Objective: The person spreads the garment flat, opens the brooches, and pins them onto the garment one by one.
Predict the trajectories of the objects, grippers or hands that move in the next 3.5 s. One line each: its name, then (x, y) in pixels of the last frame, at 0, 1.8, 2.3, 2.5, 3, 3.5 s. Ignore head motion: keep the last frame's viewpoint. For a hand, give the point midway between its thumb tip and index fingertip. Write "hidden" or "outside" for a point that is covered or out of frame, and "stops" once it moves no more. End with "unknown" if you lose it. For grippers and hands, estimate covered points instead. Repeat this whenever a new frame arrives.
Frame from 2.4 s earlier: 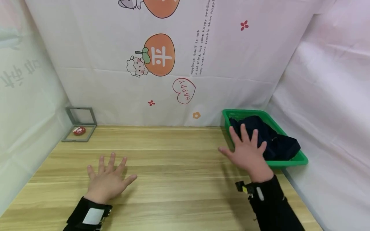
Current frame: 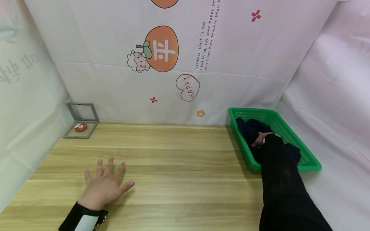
navy button-up shirt: (258, 140) (261, 140) (261, 128) (262, 116) (258, 95) (209, 103)
right hand: (260, 139) (271, 136) (284, 124) (292, 116) (283, 98) (236, 90)

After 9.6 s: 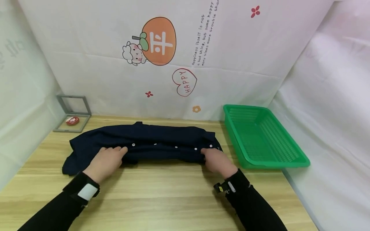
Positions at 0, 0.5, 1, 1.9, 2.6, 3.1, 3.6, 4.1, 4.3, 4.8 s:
navy button-up shirt: (146, 144) (152, 144) (147, 148) (147, 158) (149, 159) (153, 168) (153, 171) (150, 166) (150, 165) (149, 172)
left hand: (126, 154) (103, 128) (135, 169) unknown
right hand: (207, 156) (218, 136) (212, 150) (218, 142) (218, 151) (215, 178) (209, 143) (217, 136) (220, 138) (212, 181)

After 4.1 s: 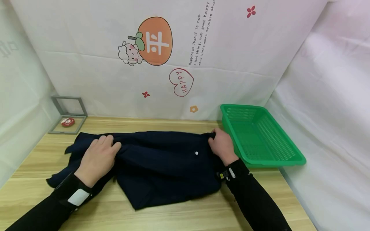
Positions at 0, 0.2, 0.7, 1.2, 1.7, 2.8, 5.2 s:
navy button-up shirt: (147, 167) (148, 165) (146, 173) (147, 177) (147, 179) (153, 180) (144, 192)
left hand: (119, 153) (128, 167) (136, 149) (140, 161) (139, 167) (169, 149) (98, 186)
right hand: (215, 136) (217, 137) (210, 181) (203, 170) (190, 157) (187, 144) (211, 172)

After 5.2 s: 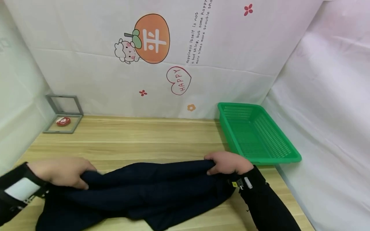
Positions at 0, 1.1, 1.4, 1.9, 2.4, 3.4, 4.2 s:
navy button-up shirt: (142, 191) (155, 179) (156, 178) (158, 177) (159, 174) (162, 167) (164, 164)
left hand: (95, 185) (110, 115) (124, 142) (129, 140) (130, 138) (128, 130) (133, 152)
right hand: (209, 171) (213, 123) (186, 140) (195, 146) (195, 143) (191, 133) (196, 143)

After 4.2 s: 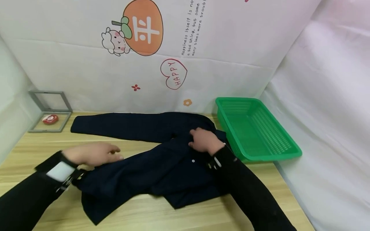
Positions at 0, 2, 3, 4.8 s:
navy button-up shirt: (159, 163) (158, 168) (153, 167) (151, 163)
left hand: (125, 152) (112, 196) (105, 156) (89, 130)
right hand: (193, 140) (203, 180) (202, 182) (207, 181)

